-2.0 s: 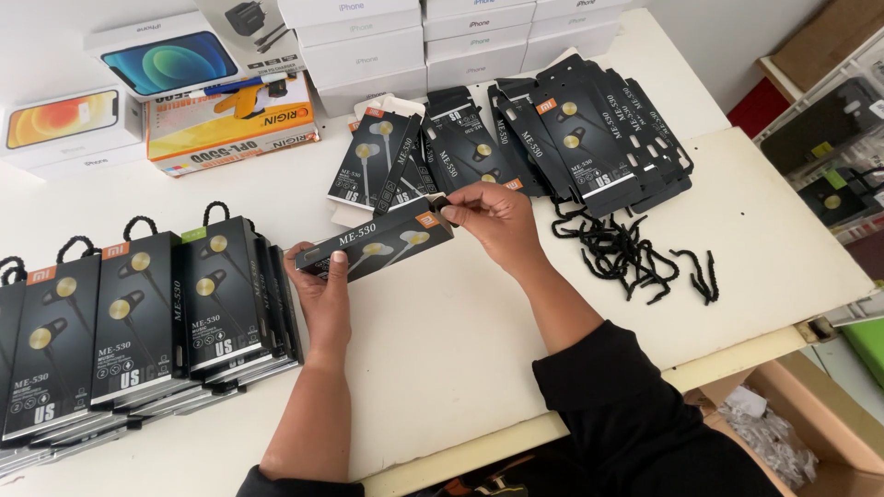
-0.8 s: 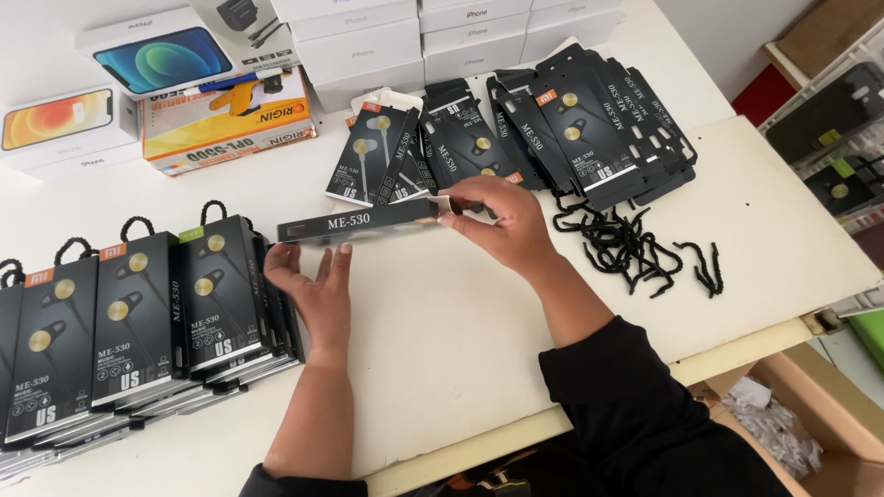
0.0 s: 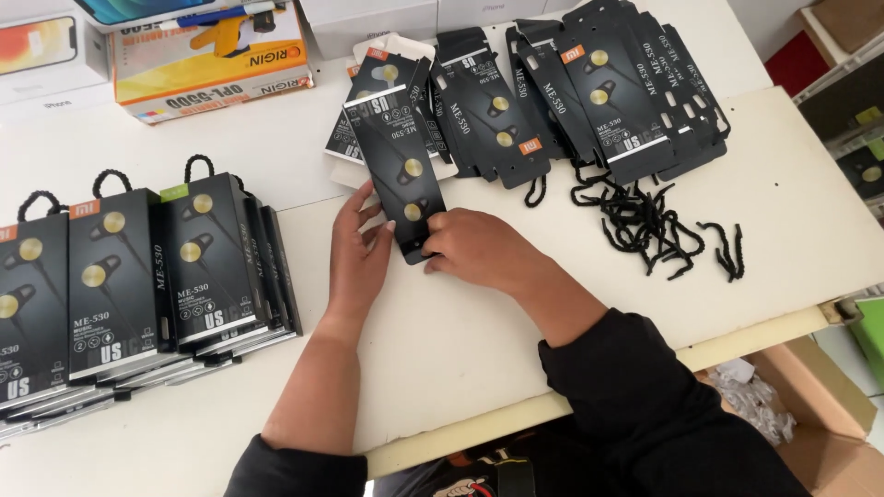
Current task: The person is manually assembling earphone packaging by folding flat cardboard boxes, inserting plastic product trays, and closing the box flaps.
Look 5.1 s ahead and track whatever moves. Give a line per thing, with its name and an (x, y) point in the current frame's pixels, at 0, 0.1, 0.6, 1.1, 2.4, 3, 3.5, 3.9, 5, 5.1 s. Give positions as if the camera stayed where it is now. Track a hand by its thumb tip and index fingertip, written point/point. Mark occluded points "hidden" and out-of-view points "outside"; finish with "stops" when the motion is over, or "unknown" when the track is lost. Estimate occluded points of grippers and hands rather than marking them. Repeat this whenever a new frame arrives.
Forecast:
black ME-530 earphone box: (395, 168) (396, 169) (413, 184) (407, 175) (407, 175) (407, 175) (407, 175) (407, 175) (416, 168) (416, 168)
short black braided cord: hidden hidden hidden (668, 232) (431, 186) (437, 221) (432, 225) (442, 224) (450, 211) (461, 205)
left hand: (391, 227)/(369, 183) (391, 227)/(369, 186) (388, 226)/(381, 199) (620, 243)/(659, 223) (414, 214)/(409, 198) (427, 236)/(416, 201) (429, 238)/(413, 211) (421, 234)/(370, 205) (444, 244)/(443, 226) (442, 246)/(443, 225)
right hand: (425, 267)/(434, 258) (427, 264)/(434, 258) (425, 219)/(425, 209) (661, 246)/(663, 220) (450, 174)/(442, 164) (441, 221)/(433, 182) (433, 227)/(443, 224) (441, 216)/(450, 215) (473, 172)/(463, 175) (478, 165)/(470, 173)

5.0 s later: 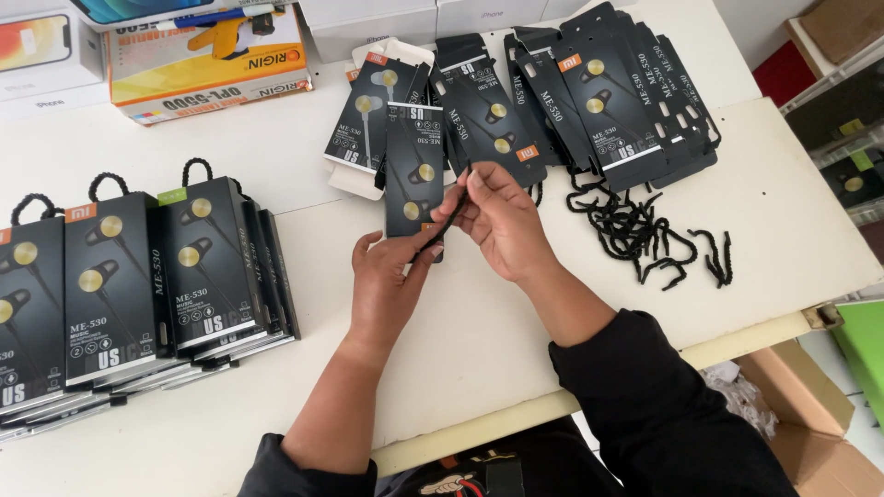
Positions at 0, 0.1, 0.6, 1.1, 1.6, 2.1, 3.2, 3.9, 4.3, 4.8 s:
black ME-530 earphone box: (414, 173) (415, 173) (416, 175) (425, 163) (429, 159) (437, 154) (435, 134) (409, 144) (417, 144) (417, 145)
short black braided cord: (449, 217) (460, 210) (459, 178) (434, 234) (432, 234) (434, 233) (415, 199) (416, 229) (421, 215) (417, 222)
left hand: (442, 249)/(442, 230) (440, 250)/(441, 230) (432, 250)/(374, 215) (402, 246)/(361, 203) (406, 251)/(368, 202) (407, 249)/(388, 198) (434, 253)/(415, 225) (407, 229)/(386, 212) (398, 229)/(382, 208) (390, 233)/(383, 203)
right hand: (472, 179)/(462, 181) (478, 172)/(470, 179) (461, 186)/(462, 179) (424, 231)/(428, 229) (422, 232)/(427, 230) (415, 254)/(422, 221) (431, 215)/(443, 216) (424, 245)/(414, 213) (427, 217)/(428, 201) (416, 228)/(418, 199)

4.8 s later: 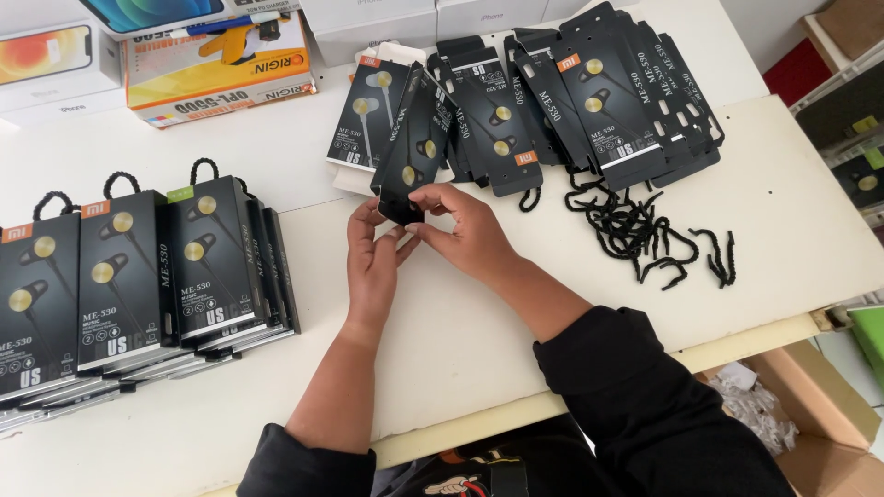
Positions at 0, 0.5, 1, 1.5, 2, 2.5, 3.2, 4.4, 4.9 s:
black ME-530 earphone box: (413, 145) (412, 139) (415, 157) (417, 162) (419, 167) (395, 181) (404, 213) (388, 199) (393, 204)
short black braided cord: (414, 221) (412, 215) (394, 234) (401, 239) (417, 244) (412, 214) (404, 166) (481, 133) (490, 154)
left hand: (388, 231)/(381, 202) (402, 229)/(397, 202) (430, 228)/(380, 195) (432, 243)/(398, 208) (431, 246)/(401, 208) (429, 239)/(340, 209) (389, 235)/(376, 229) (337, 216)/(332, 210) (345, 218)/(328, 210)
right hand: (413, 226)/(414, 198) (438, 209)/(435, 180) (417, 235)/(416, 192) (425, 229)/(423, 201) (419, 232)/(417, 194) (433, 232)/(432, 195) (435, 228)/(435, 224) (488, 165)/(480, 159) (470, 188)/(482, 171)

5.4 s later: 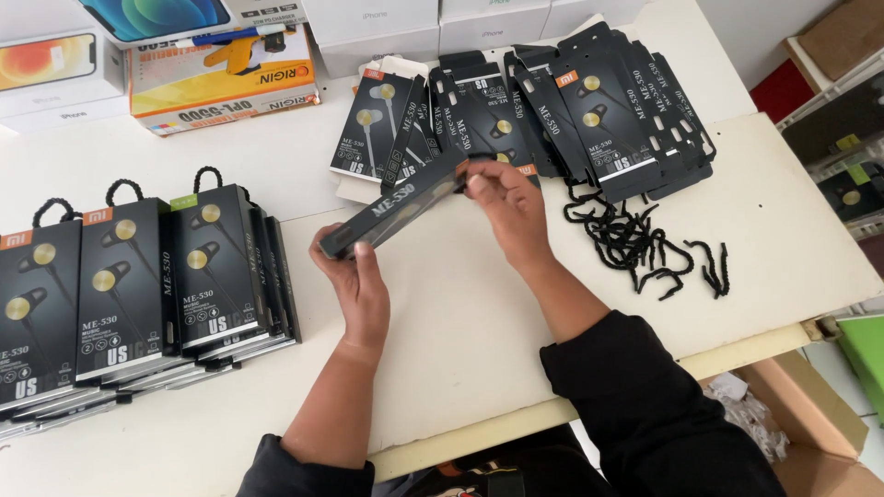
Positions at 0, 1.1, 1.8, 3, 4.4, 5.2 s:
black ME-530 earphone box: (395, 207) (514, 251) (505, 236) (220, 263) (189, 267) (189, 267)
short black braided cord: hidden (532, 156) (530, 140) (239, 151) (196, 163) (196, 163)
left hand: (359, 250)/(340, 234) (487, 330)/(510, 306) (482, 313)/(502, 289) (222, 342)/(250, 321) (399, 259)/(405, 242) (491, 175)/(463, 149)
right hand: (473, 178)/(471, 167) (537, 143)/(532, 152) (541, 152)/(547, 126) (276, 171)/(256, 158) (438, 256)/(433, 246) (520, 173)/(517, 146)

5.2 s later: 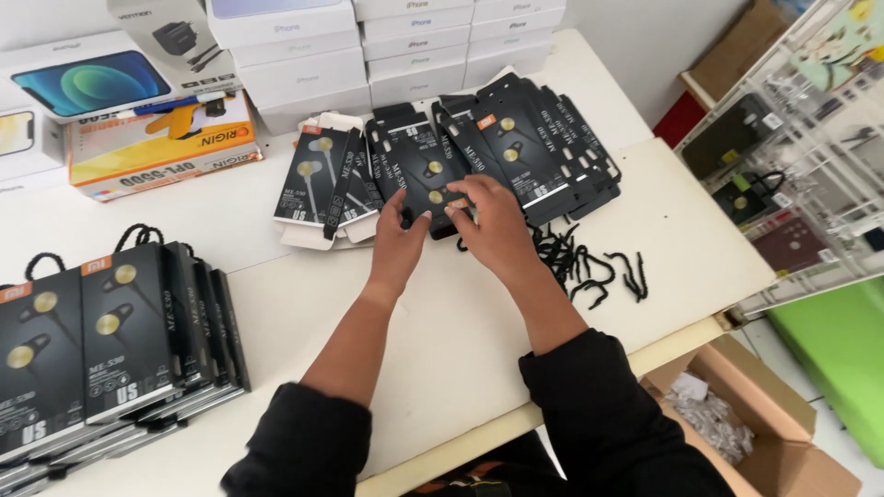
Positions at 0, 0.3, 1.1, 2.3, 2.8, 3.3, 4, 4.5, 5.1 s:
flat black ME-530 earphone carton: (423, 168) (424, 171) (353, 248) (343, 261) (370, 285) (391, 264) (358, 277) (342, 268) (342, 256)
left hand: (427, 213)/(402, 192) (428, 220)/(397, 195) (328, 270)/(317, 251) (355, 280)/(331, 250) (367, 283)/(354, 284) (389, 295)/(376, 282) (324, 269)/(316, 259) (303, 260)/(302, 250) (316, 264)/(309, 248)
right hand: (453, 209)/(447, 185) (449, 217)/(451, 200) (369, 256)/(373, 245) (363, 304)/(352, 269) (376, 240)/(370, 242) (407, 215)/(401, 215) (387, 270)/(381, 251) (375, 282)/(366, 270) (377, 288)/(370, 257)

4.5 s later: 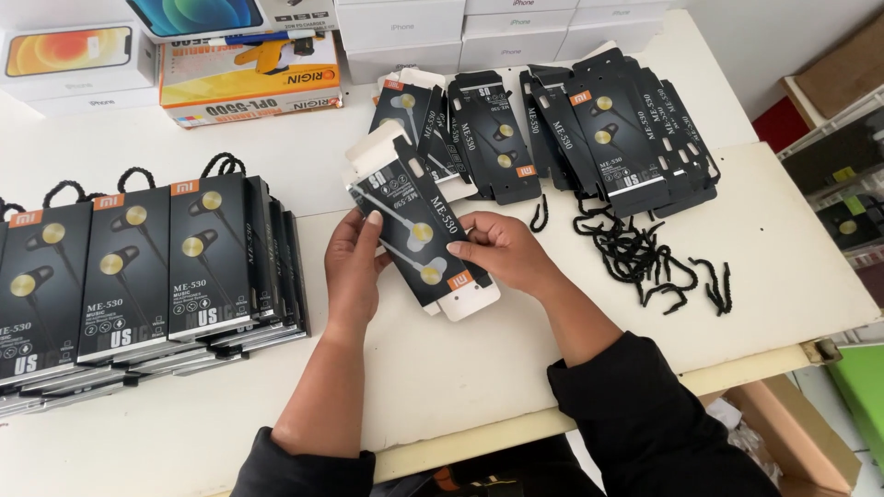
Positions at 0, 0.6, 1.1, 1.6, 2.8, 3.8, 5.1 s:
flat black ME-530 earphone carton: (418, 228) (419, 216) (460, 250) (471, 226) (447, 228) (464, 233) (413, 217)
left hand: (377, 214)/(375, 204) (389, 220)/(381, 203) (440, 255)/(434, 235) (448, 261)/(441, 237) (428, 249)/(426, 217) (449, 274)/(443, 226) (366, 240)/(338, 195)
right hand: (449, 248)/(441, 234) (449, 254)/(443, 222) (466, 217)/(465, 202) (489, 196)/(489, 189) (471, 227)/(471, 198) (471, 207)/(472, 194) (480, 232)/(498, 166)

